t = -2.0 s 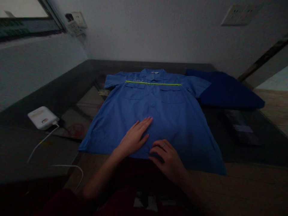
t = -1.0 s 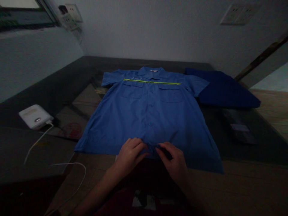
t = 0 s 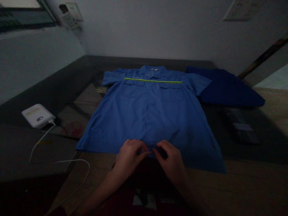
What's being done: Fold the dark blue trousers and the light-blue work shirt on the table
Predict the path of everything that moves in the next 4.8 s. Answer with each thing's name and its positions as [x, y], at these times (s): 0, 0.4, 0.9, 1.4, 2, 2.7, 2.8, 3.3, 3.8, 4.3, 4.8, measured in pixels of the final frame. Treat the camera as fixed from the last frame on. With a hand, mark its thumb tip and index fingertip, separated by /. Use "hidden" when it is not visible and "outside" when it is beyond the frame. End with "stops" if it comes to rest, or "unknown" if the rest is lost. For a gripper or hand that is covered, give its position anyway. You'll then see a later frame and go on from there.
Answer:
left hand: [149, 150]/[146, 152] [147, 149]/[147, 151] [146, 149]/[147, 151] [141, 149]/[146, 150] [144, 148]/[147, 150] [145, 146]/[144, 142] [145, 146]/[145, 142] [145, 149]/[145, 143] [145, 150]/[145, 146] [144, 152]/[146, 148] [144, 150]/[148, 147]

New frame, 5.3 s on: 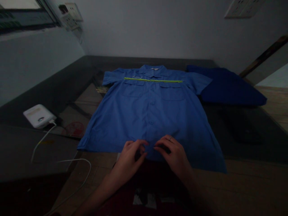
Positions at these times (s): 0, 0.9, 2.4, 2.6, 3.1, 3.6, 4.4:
right hand: [156, 146]/[155, 148] [218, 153]/[221, 149] [158, 160]/[153, 161] [154, 162]/[153, 164] [176, 143]/[171, 139] [174, 144]/[169, 137] [182, 111]/[179, 100]

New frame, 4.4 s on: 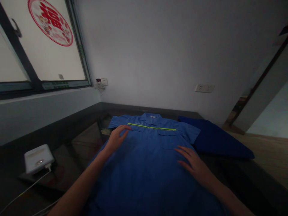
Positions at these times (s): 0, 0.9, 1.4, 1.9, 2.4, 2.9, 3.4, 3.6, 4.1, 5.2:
light-blue work shirt: [149, 159] [149, 159] [147, 155] [146, 153] [148, 155] stops
left hand: [128, 132]/[131, 131] [123, 128]/[124, 125] [115, 120]/[113, 120] [121, 111]/[120, 111] [133, 115]/[133, 113] [122, 130]/[126, 123] [117, 129]/[120, 128] [118, 129]/[120, 127] [126, 131]/[128, 126] [125, 130]/[127, 125]
right hand: [178, 161]/[175, 149] [166, 140]/[166, 134] [131, 125]/[134, 118] [122, 127]/[129, 118] [136, 116]/[136, 115] [139, 122]/[138, 117] [138, 123]/[137, 119] [138, 123]/[137, 120] [128, 118]/[127, 116] [132, 115]/[131, 114]

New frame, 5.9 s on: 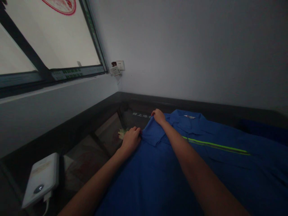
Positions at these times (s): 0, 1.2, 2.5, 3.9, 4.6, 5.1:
light-blue work shirt: [180, 178] [180, 177] [197, 190] [197, 190] [197, 184] [203, 188]
left hand: [138, 136]/[142, 135] [149, 140]/[150, 131] [146, 132]/[147, 124] [162, 123]/[160, 116] outside outside
right hand: [154, 114]/[151, 116] [151, 115]/[150, 115] [243, 183]/[228, 169] outside outside outside

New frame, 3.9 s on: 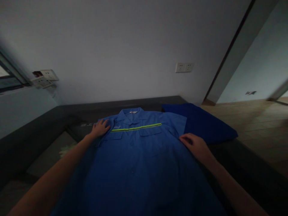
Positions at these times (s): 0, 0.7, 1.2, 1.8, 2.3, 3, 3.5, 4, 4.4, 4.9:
light-blue work shirt: [132, 160] [133, 157] [135, 158] [139, 159] [138, 158] [133, 156] [135, 155] stops
left hand: [109, 125]/[108, 119] [186, 116]/[185, 113] [186, 118]/[184, 115] [172, 101]/[176, 100] [167, 101]/[172, 99] [152, 118]/[153, 115] [161, 112]/[160, 113] [161, 111]/[161, 111] [163, 113]/[164, 111] [166, 121]/[164, 116]
right hand: [180, 139]/[179, 140] [180, 135]/[186, 137] [184, 133]/[186, 136] [179, 125]/[181, 123] [183, 121]/[182, 118] [168, 137]/[162, 132] [170, 140]/[166, 134] [168, 140]/[166, 135] [168, 139]/[166, 132] [166, 141]/[166, 134]

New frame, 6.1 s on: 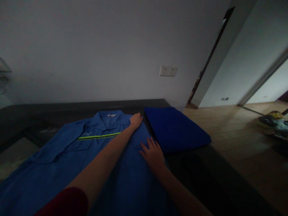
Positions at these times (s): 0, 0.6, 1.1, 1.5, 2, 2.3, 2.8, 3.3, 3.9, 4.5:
light-blue work shirt: [103, 167] [103, 168] [104, 168] [103, 175] stops
left hand: [142, 117]/[141, 117] [141, 115]/[142, 114] [143, 123]/[143, 119] [144, 131]/[142, 123] [145, 131]/[142, 123] [148, 129]/[145, 122] [150, 129]/[147, 121] [128, 138]/[134, 133] outside outside
right hand: [140, 151]/[141, 143] [141, 150]/[141, 143] [142, 150]/[140, 145] [140, 152]/[137, 146] [139, 153]/[136, 148] [139, 152]/[139, 144] [139, 154]/[138, 146] [139, 152]/[138, 145] [119, 158]/[118, 157] [43, 152]/[43, 151]

